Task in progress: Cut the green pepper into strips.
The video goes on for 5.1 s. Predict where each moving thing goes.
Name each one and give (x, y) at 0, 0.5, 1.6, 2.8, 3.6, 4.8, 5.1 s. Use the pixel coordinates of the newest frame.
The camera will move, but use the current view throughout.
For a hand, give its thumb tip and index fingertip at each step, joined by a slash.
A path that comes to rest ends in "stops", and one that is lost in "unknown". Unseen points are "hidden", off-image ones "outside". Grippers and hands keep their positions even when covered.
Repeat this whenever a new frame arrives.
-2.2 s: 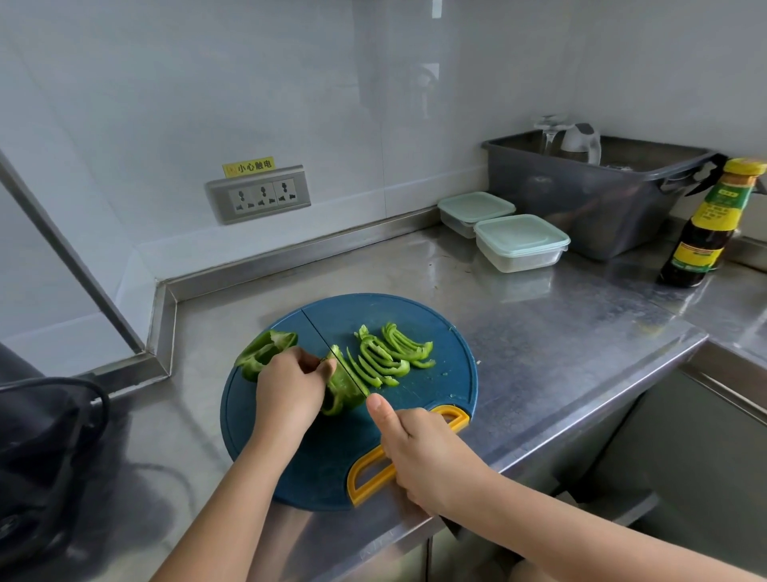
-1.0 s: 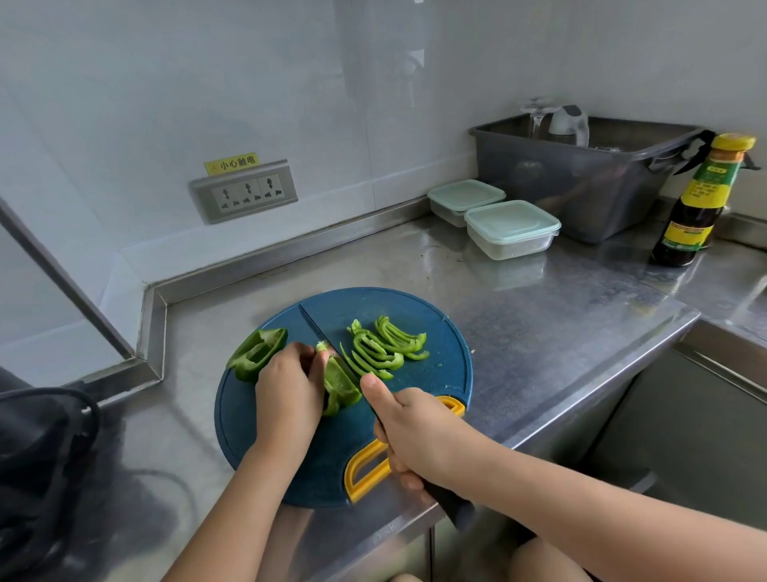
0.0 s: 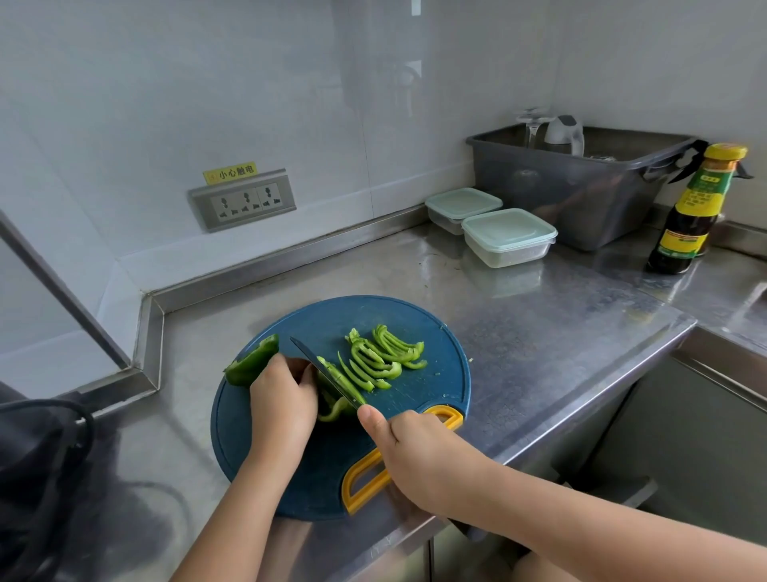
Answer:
black kitchen knife: (344, 395) (343, 393) (337, 388) (357, 378) (347, 385) (336, 387) (329, 384)
green pepper piece: (331, 396) (330, 401) (331, 404) (334, 385) (339, 392) (344, 411) (346, 412)
left hand: (305, 362)/(304, 368) (306, 364)/(309, 369) (304, 367)/(308, 380) (332, 372)/(318, 343) (327, 372)/(327, 379) (338, 380)/(333, 387) (337, 383)/(332, 387)
right hand: (357, 406)/(398, 460) (365, 401)/(376, 448) (383, 416)/(361, 352) (363, 378)/(395, 430) (360, 393)/(399, 443) (367, 387)/(369, 382) (368, 380)/(346, 406)

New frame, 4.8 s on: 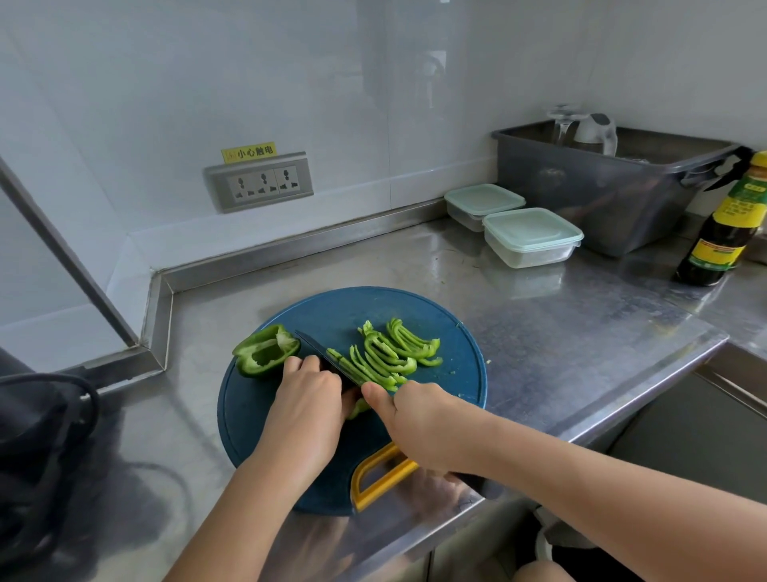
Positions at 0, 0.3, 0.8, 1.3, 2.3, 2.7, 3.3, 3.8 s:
black kitchen knife: (349, 379) (344, 376) (362, 375) (385, 374) (367, 402) (359, 392) (340, 373) (360, 374)
green pepper piece: (356, 404) (357, 406) (359, 399) (357, 382) (359, 407) (361, 409) (361, 410) (365, 392)
left hand: (352, 372)/(345, 380) (350, 376)/(344, 379) (352, 377)/(338, 372) (359, 375)/(338, 371) (344, 386)/(338, 389) (343, 385)/(345, 389) (348, 383)/(347, 382) (385, 393)/(350, 369)
right hand: (383, 382)/(383, 377) (384, 375)/(360, 401) (384, 374)/(399, 400) (387, 366)/(427, 432) (372, 415)/(417, 463) (379, 394)/(404, 441) (360, 363)/(378, 401) (372, 367)/(388, 411)

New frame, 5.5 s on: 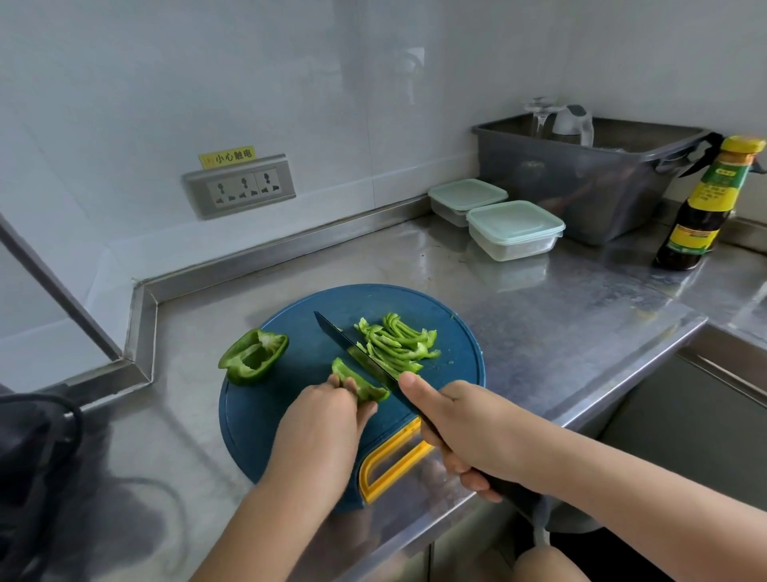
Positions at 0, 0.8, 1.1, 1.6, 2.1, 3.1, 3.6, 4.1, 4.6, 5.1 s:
black kitchen knife: (388, 382) (382, 391) (381, 396) (379, 387) (382, 387) (386, 389) (372, 384) (368, 392) (369, 381) (370, 382)
green pepper piece: (360, 383) (363, 383) (363, 382) (356, 385) (361, 387) (358, 385) (357, 392) (350, 391) (357, 395) (351, 397)
left hand: (378, 388)/(356, 383) (377, 419)/(380, 372) (390, 458)/(390, 380) (382, 470)/(382, 379) (388, 470)/(395, 388) (384, 462)/(387, 379) (386, 464)/(389, 382) (383, 475)/(392, 382) (382, 480)/(388, 384) (377, 485)/(396, 403)
right hand: (395, 374)/(438, 442) (402, 393)/(429, 446) (397, 394)/(444, 444) (398, 393)/(453, 439) (402, 388)/(458, 434) (399, 391)/(455, 436) (411, 365)/(419, 386) (401, 392)/(404, 402) (365, 369)/(417, 426) (368, 369)/(422, 427)

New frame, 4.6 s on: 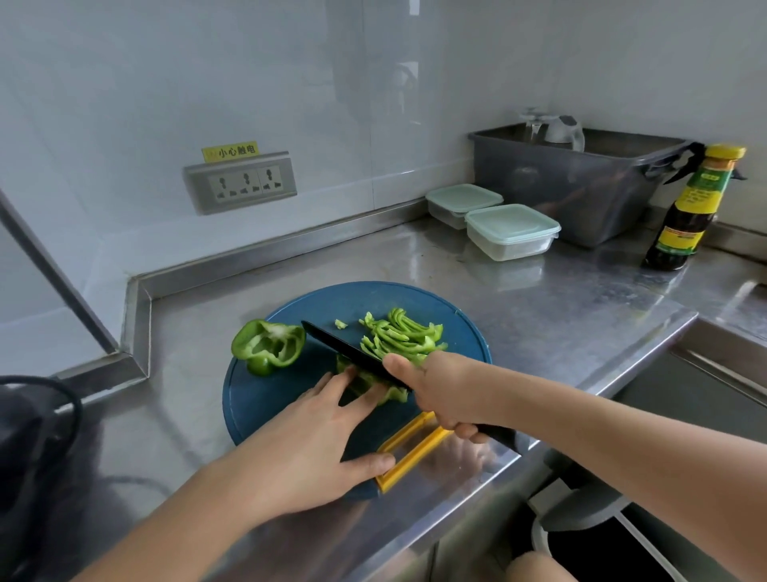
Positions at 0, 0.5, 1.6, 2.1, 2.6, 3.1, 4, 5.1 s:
black kitchen knife: (381, 370) (383, 370) (404, 368) (393, 368) (393, 371) (415, 367) (411, 374) (400, 376)
left hand: (400, 465)/(399, 374) (398, 468)/(411, 389) (393, 467)/(413, 392) (386, 463)/(405, 387) (390, 462)/(407, 388) (388, 464)/(406, 387) (387, 462)/(405, 384) (393, 463)/(411, 389)
right hand: (377, 357)/(430, 414) (381, 356)/(435, 415) (399, 345)/(447, 398) (398, 360)/(450, 413) (419, 366)/(417, 401) (418, 348)/(470, 404) (413, 349)/(467, 403) (393, 362)/(456, 404)

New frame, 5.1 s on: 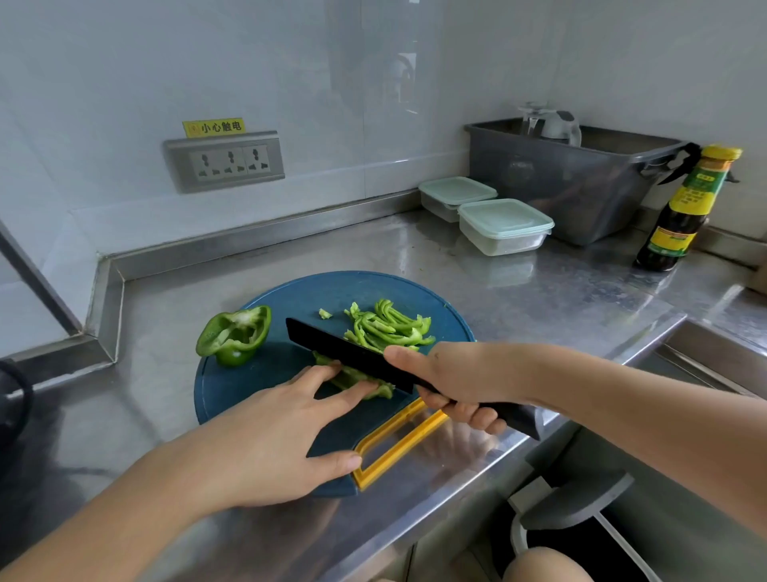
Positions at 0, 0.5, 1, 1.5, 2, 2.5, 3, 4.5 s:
black kitchen knife: (383, 368) (369, 368) (353, 357) (350, 356) (400, 358) (393, 380) (378, 381) (386, 387)
right hand: (377, 354)/(441, 400) (374, 351)/(425, 394) (342, 339)/(398, 389) (389, 350)/(386, 319) (404, 333)/(457, 398) (400, 360)/(455, 423) (385, 370)/(428, 430) (393, 389)/(450, 436)

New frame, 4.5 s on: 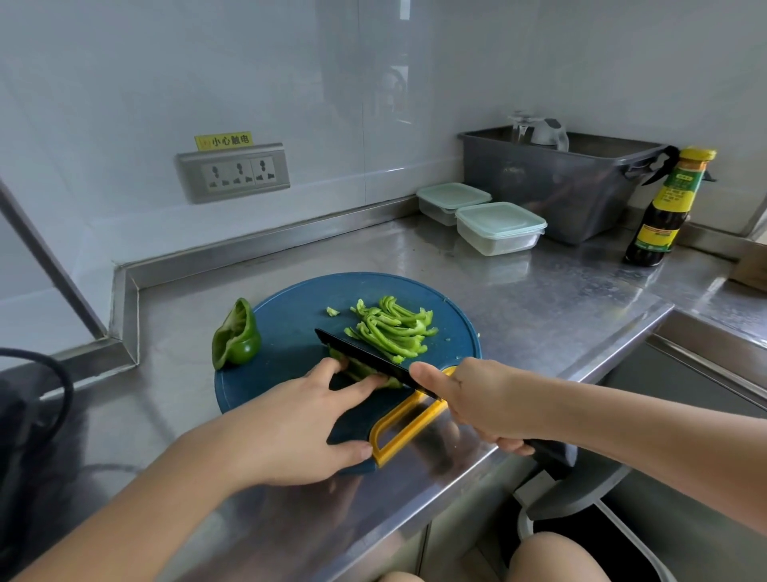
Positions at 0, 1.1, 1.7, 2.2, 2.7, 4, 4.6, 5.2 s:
black kitchen knife: (400, 374) (395, 365) (374, 347) (391, 340) (410, 352) (411, 330) (403, 340) (394, 341)
green pepper piece: (362, 370) (362, 368) (365, 367) (372, 358) (362, 349) stops
left hand: (381, 443)/(398, 367) (384, 441)/(401, 361) (405, 441)/(396, 358) (415, 428)/(402, 341) (423, 426)/(416, 352) (426, 423)/(392, 376) (428, 418)/(400, 362) (425, 418)/(402, 343)
right hand: (407, 376)/(462, 417) (399, 353)/(453, 403) (373, 334)/(420, 370) (391, 323)/(439, 370) (405, 342)/(464, 384) (407, 313)/(462, 358) (399, 324)/(449, 373) (393, 333)/(454, 362)

